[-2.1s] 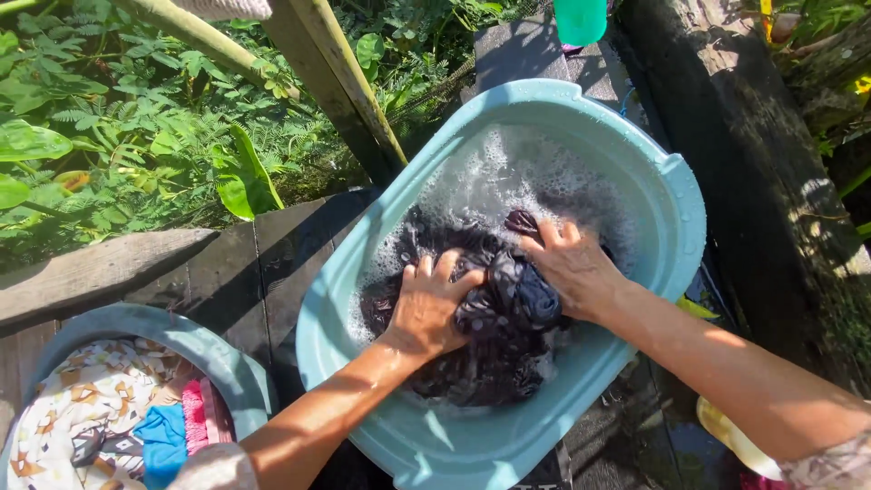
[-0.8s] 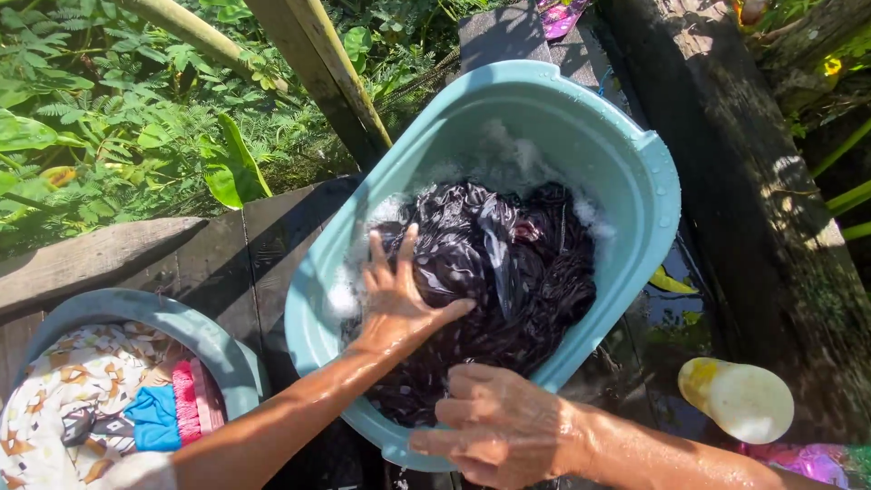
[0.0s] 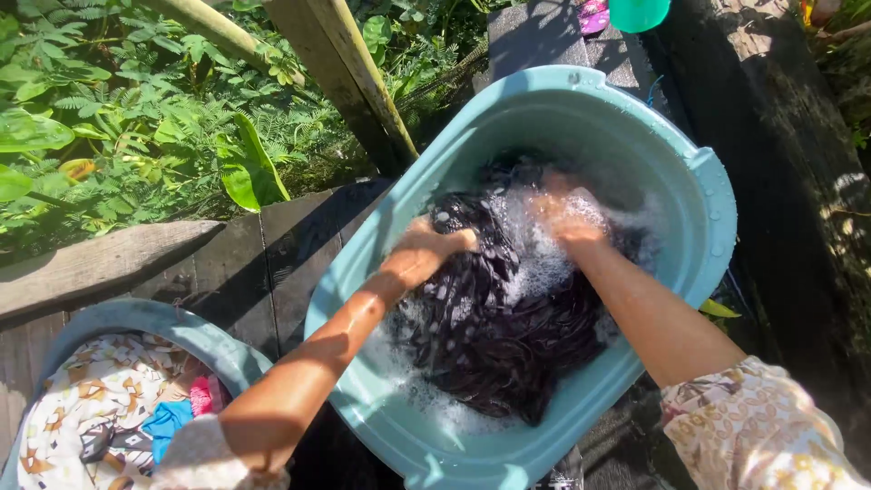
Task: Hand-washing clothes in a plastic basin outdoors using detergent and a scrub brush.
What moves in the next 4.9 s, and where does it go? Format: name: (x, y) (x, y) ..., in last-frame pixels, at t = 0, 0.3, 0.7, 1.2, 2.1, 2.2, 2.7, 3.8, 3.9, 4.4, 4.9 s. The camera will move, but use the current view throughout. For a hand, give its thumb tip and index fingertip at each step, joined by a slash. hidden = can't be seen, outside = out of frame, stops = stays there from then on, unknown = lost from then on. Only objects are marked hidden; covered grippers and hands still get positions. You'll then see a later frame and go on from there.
black polka-dot garment: (490, 310) (495, 307) (470, 303) (503, 313) (449, 315) (409, 351) (496, 278) (482, 249) (474, 266) (507, 262) (490, 265)
left hand: (474, 245)/(452, 246) (452, 467)/(461, 371) (484, 417)/(514, 321) (508, 225)/(491, 187) (428, 342)/(411, 299) (383, 403)/(391, 343) (331, 352)/(320, 234) (359, 234)/(344, 189) (402, 307)/(394, 281) (418, 343)/(423, 330) (463, 383)/(457, 362)
right hand: (537, 203)/(526, 190) (536, 180)/(548, 210) (546, 363)/(517, 292) (536, 234)/(525, 202) (494, 309)/(492, 247) (480, 329)/(471, 246) outside/(686, 6) (584, 165)/(586, 130) (528, 240)/(524, 218) (524, 421)/(530, 396) (493, 355)/(476, 347)

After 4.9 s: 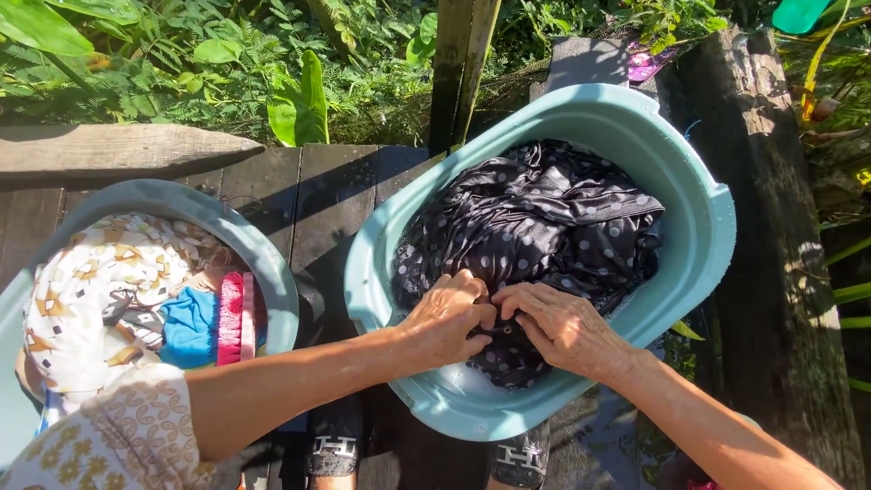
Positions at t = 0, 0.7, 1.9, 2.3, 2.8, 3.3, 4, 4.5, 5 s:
black polka-dot garment: (531, 245) (530, 244) (545, 263) (515, 245) (524, 249) (524, 245) (526, 249) (506, 258) (509, 255)
pink scrub brush: (235, 317) (235, 317) (235, 317) (235, 317) (235, 317) (235, 317) (241, 291) (569, 200) (522, 196)
left hand: (484, 346)/(484, 326) (468, 311)/(465, 301) (441, 290)/(451, 241) (420, 316)/(455, 262) (410, 287)/(448, 269) (251, 286)/(220, 254) (257, 289)/(254, 218) (452, 281)/(433, 285) (443, 275)/(428, 270)
right hand: (522, 323)/(509, 312) (487, 321)/(482, 305) (679, 268)/(671, 223) (693, 270)/(686, 243) (574, 296)/(579, 267) (448, 341)/(426, 291) (413, 303)/(419, 241) (560, 234)/(570, 196) (534, 206)/(542, 177)

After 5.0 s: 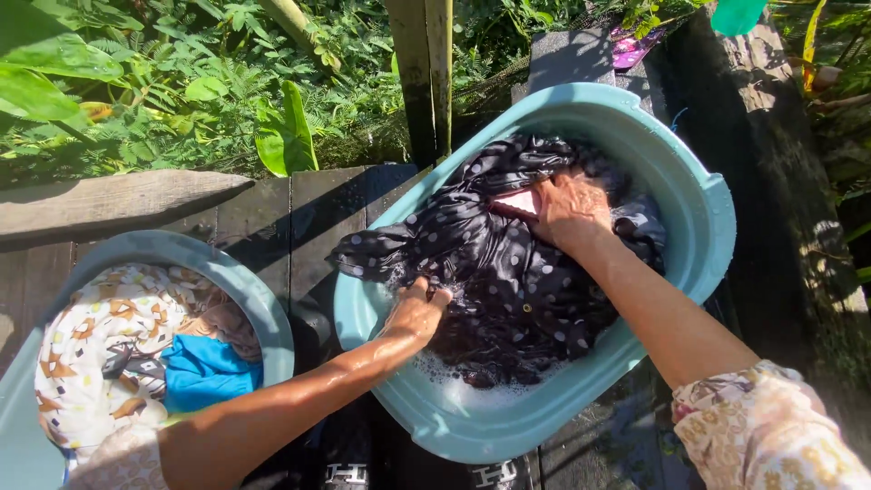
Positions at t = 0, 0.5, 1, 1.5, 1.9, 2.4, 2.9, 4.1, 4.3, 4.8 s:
black polka-dot garment: (510, 265) (467, 271) (509, 292) (473, 263) (532, 259) (526, 260) (527, 262) (506, 288) (507, 280) (522, 278)
pink scrub brush: (519, 204) (680, 121) (629, 157) (741, 90) (428, 246) (481, 224) (483, 235) (490, 240) (546, 189) (564, 193)
left hand: (444, 291)/(430, 286) (303, 265)/(331, 218) (408, 357)/(412, 312) (306, 339)/(350, 337) (385, 353)/(373, 325) (404, 381)/(402, 338) (406, 391)/(399, 372) (428, 445)/(420, 438) (437, 437)/(427, 428) (451, 383)/(463, 325)
right hand: (531, 213)/(537, 183) (639, 176)/(664, 144) (609, 204)/(636, 158) (664, 139)/(678, 131) (437, 289)/(453, 232) (471, 266)/(460, 237) (485, 268)/(468, 231) (495, 267)/(464, 251) (526, 227)/(507, 203) (564, 209)/(562, 164)

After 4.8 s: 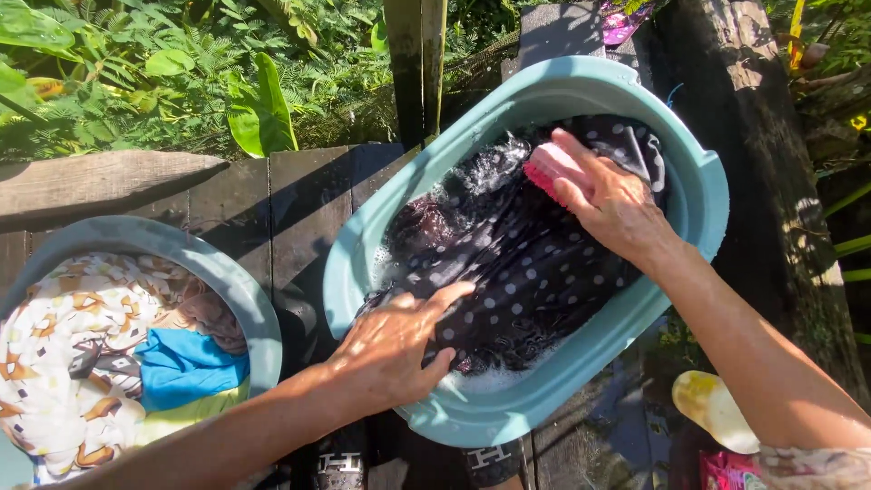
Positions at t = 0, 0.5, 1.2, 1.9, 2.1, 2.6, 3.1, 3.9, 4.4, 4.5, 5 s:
black polka-dot garment: (517, 259) (519, 267) (521, 249) (503, 269) (534, 235) (506, 261) (497, 269) (505, 258) (529, 248) stops
pink scrub brush: (558, 173) (640, 236) (449, 270) (555, 183) (419, 306) (541, 214) (533, 205) (443, 235) (438, 233) (388, 298) (399, 309)
left hand: (449, 365)/(458, 307) (480, 277)/(455, 265) (425, 413)/(444, 394) (418, 396)/(434, 393) (412, 401)/(428, 394) (434, 327)/(452, 280) (402, 262)/(411, 238) (359, 318)/(367, 314) (394, 352)/(351, 351) (379, 368)/(348, 366) (382, 370)/(347, 374)
right hand: (557, 189)/(556, 143) (657, 208)/(629, 218) (466, 281)/(444, 264) (540, 203)/(529, 177) (439, 315)/(416, 288) (536, 197)/(555, 162) (530, 207)/(528, 161) (459, 263)/(440, 220) (445, 266)/(433, 239) (415, 305)/(391, 278) (428, 302)/(400, 277)

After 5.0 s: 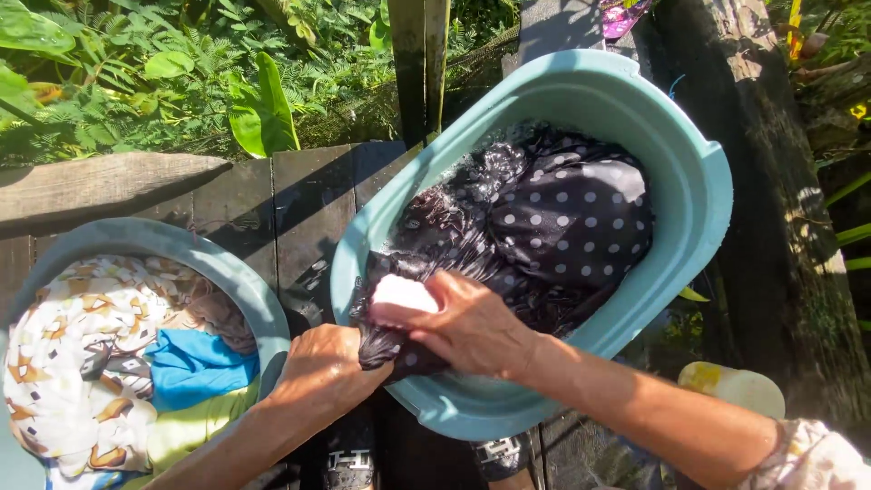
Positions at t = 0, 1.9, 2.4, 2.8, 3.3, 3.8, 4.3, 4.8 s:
black polka-dot garment: (531, 238) (400, 262) (471, 232) (487, 225) (453, 185) (479, 170) (458, 185) (458, 185)
pink scrub brush: (403, 299) outside (581, 149) (586, 159) (579, 168) stops
right hand: (432, 292)/(403, 268) (834, 93)/outside (566, 176)/(608, 133) (573, 178)/(602, 135) (644, 348)/(695, 305) outside outside outside

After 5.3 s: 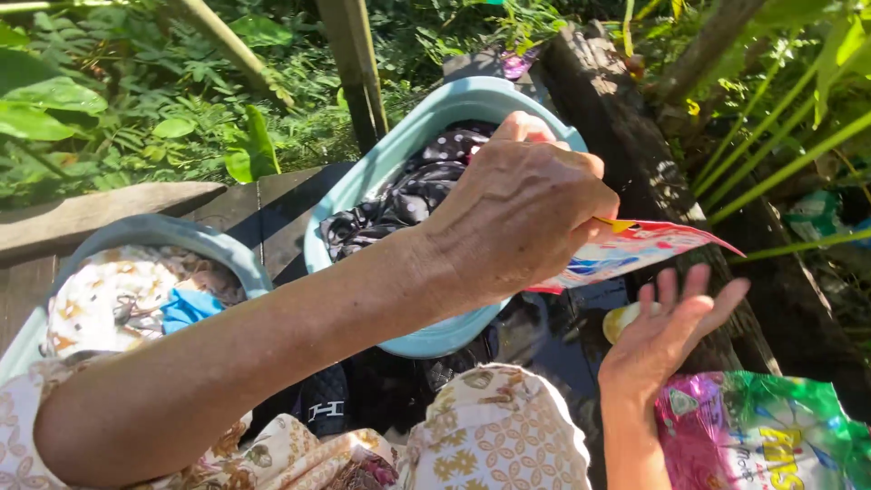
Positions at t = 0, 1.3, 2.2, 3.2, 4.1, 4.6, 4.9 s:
black polka-dot garment: (408, 197) (437, 229) (434, 253) (422, 225) (434, 239) (435, 246) (424, 262)
red So Klin detergent packet: (640, 252) (590, 171) (481, 206) (588, 248) (613, 137) (573, 129) (507, 186)
left hand: (598, 225)/(596, 226) (402, 274)/(398, 231) (402, 335)/(412, 321) (366, 208)/(330, 183) (374, 266)/(388, 250) (398, 340)/(414, 329) (380, 310)/(397, 287)
right hand: (687, 302)/(701, 269) (620, 255)/(647, 234) (547, 264)/(556, 248) (629, 310)/(659, 296) (638, 193)/(625, 188) (597, 179)/(600, 169) (546, 232)/(549, 220)

